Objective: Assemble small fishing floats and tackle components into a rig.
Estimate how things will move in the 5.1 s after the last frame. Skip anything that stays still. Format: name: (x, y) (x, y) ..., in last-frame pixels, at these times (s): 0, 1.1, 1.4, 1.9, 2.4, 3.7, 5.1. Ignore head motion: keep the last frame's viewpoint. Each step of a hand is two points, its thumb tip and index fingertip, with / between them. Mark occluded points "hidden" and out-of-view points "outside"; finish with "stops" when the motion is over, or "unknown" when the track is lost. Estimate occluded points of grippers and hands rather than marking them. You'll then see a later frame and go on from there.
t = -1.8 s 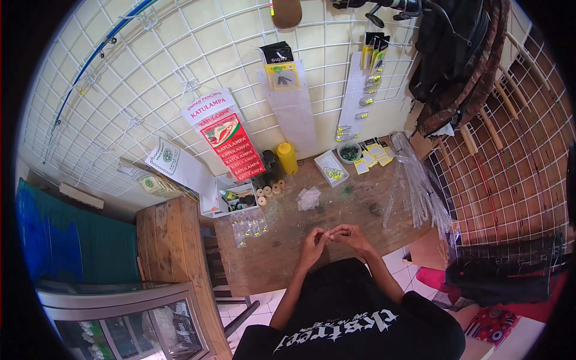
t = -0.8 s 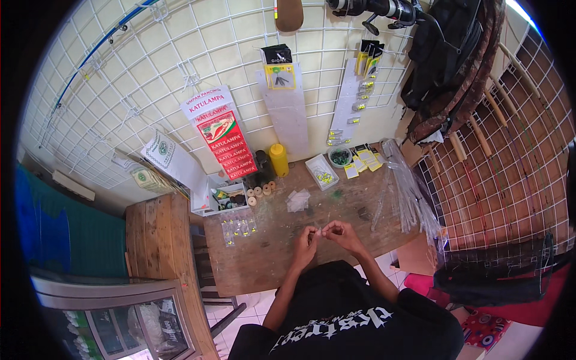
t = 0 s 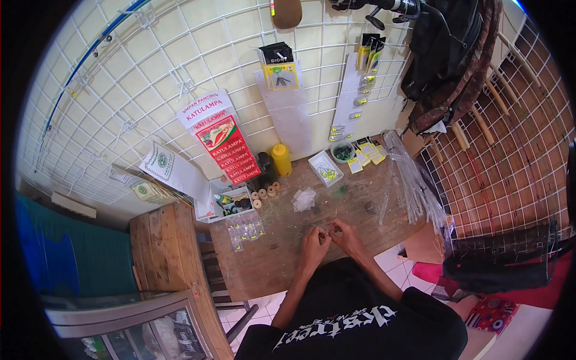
small clear plastic bag: (325, 233) (323, 235) (322, 237) (314, 239) (312, 236) (307, 222) (304, 225)
yellow float rig piece: hidden hidden hidden hidden hidden (322, 212) (319, 223)
left hand: (327, 235)/(322, 234) (327, 239)/(321, 228) (326, 239)/(321, 230) (323, 236)/(317, 232) (320, 236)/(313, 231) (321, 220)/(316, 209) (322, 227)/(316, 220)
right hand: (331, 231)/(330, 226) (328, 232)/(326, 230) (329, 233)/(326, 232) (333, 178)/(332, 175) (325, 177)/(326, 175) (326, 213)/(324, 209) (345, 186)/(344, 183)

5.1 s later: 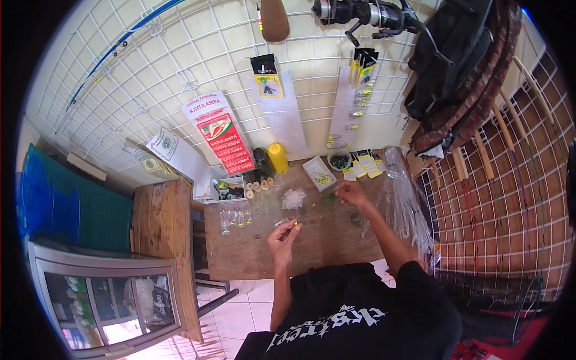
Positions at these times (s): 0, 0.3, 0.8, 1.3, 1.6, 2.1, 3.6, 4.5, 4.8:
yellow float rig piece: (296, 223) (289, 226) (280, 222) (288, 221) (295, 219) (295, 222) (288, 219) (289, 198) (284, 205)
yellow float rig piece: hidden hidden hidden (320, 177) (323, 169) (322, 165) (318, 164) (292, 195) (286, 203)
left hand: (298, 228)/(294, 220) (292, 228)/(287, 222) (282, 225)/(278, 219) (290, 224)/(286, 219) (298, 222)/(294, 216) (297, 226)/(294, 219) (290, 222)/(287, 216) (292, 202)/(288, 195) (286, 208)/(283, 202)
right hand: (335, 194)/(334, 190) (320, 179)/(320, 178) (317, 183)/(316, 180) (317, 176)/(319, 174) (324, 170)/(322, 167) (323, 170)/(321, 167) (318, 166)/(318, 165) (298, 196)/(295, 191) (291, 205)/(291, 201)

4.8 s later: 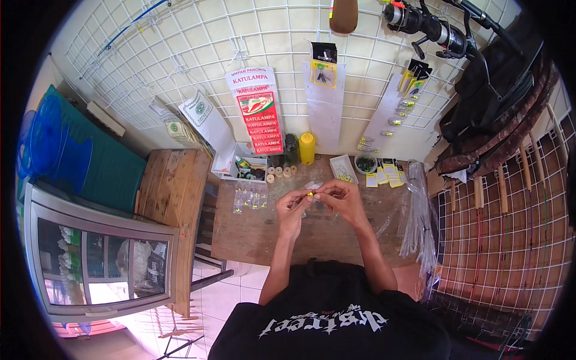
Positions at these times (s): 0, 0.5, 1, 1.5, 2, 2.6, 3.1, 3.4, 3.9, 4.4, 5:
yellow float rig piece: (310, 194) (289, 195) (286, 191) (281, 189) (276, 188) (276, 191) hidden hidden hidden hidden (281, 206)
yellow float rig piece: (312, 193) (292, 194) (288, 191) (284, 189) (278, 188) hidden hidden hidden hidden (289, 177) (348, 174)
left hand: (310, 199)/(309, 191) (290, 199)/(288, 192) (286, 197)/(285, 190) (282, 193)/(282, 185) (276, 192)/(276, 184) (273, 200)/(270, 186) (288, 196)/(288, 185) (286, 192)/(287, 182) (288, 194)/(288, 182) (289, 196)/(289, 181) (278, 203)/(276, 204)
right hand: (318, 196)/(318, 192) (312, 209)/(312, 205) (299, 191)/(296, 187) (288, 197)/(286, 194) (286, 198)/(286, 194) (296, 192)/(296, 187) (291, 193)/(289, 187) (290, 189)/(289, 184) (291, 182)/(292, 178) (294, 178)/(294, 173) (350, 172)/(351, 171)

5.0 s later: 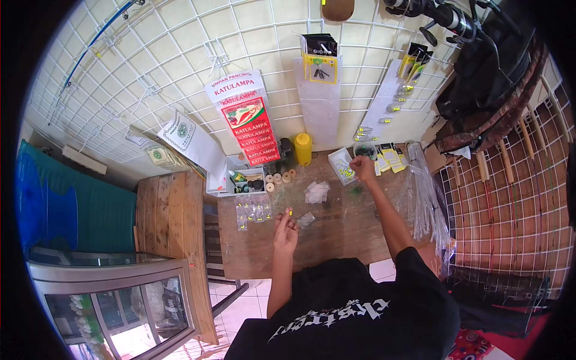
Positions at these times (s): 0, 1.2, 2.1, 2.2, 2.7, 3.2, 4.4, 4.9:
yellow float rig piece: (290, 213) (304, 201) (302, 207) (300, 209) (288, 223) (263, 239) (290, 218) (308, 211)
left hand: (285, 211)/(284, 212) (299, 201)/(293, 204) (300, 207)/(293, 209) (297, 210)/(290, 212) (284, 223)/(277, 226) (257, 242)/(254, 246) (285, 218)/(278, 222) (302, 212)/(290, 213)
right hand: (352, 163)/(352, 162) (307, 195)/(307, 190) (310, 210)/(306, 204) (306, 213)/(303, 207) (293, 221)/(295, 215) (281, 220)/(281, 215) (343, 171)/(345, 165) (310, 215)/(309, 210)

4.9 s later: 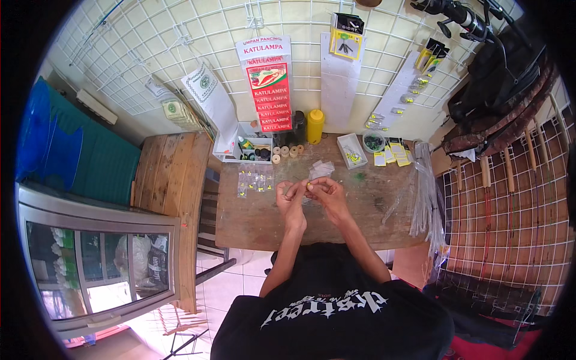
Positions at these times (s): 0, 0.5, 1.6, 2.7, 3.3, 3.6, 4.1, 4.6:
yellow float rig piece: (309, 184) (310, 184) (321, 184) (314, 182) (315, 183) (314, 185) (311, 185) (307, 182)
left hand: (303, 184)/(291, 184) (307, 184)/(296, 184) (317, 191)/(317, 183) (314, 187)/(315, 186) (314, 188)/(315, 188) (315, 190)/(315, 189) (313, 190)/(313, 188) (308, 188)/(309, 187)
right hand: (310, 188)/(310, 184) (314, 186)/(314, 184) (324, 185)/(325, 183) (323, 191)/(321, 186) (321, 194)/(321, 192) (322, 195)/(322, 193) (323, 197)/(325, 194) (326, 195)/(328, 193)

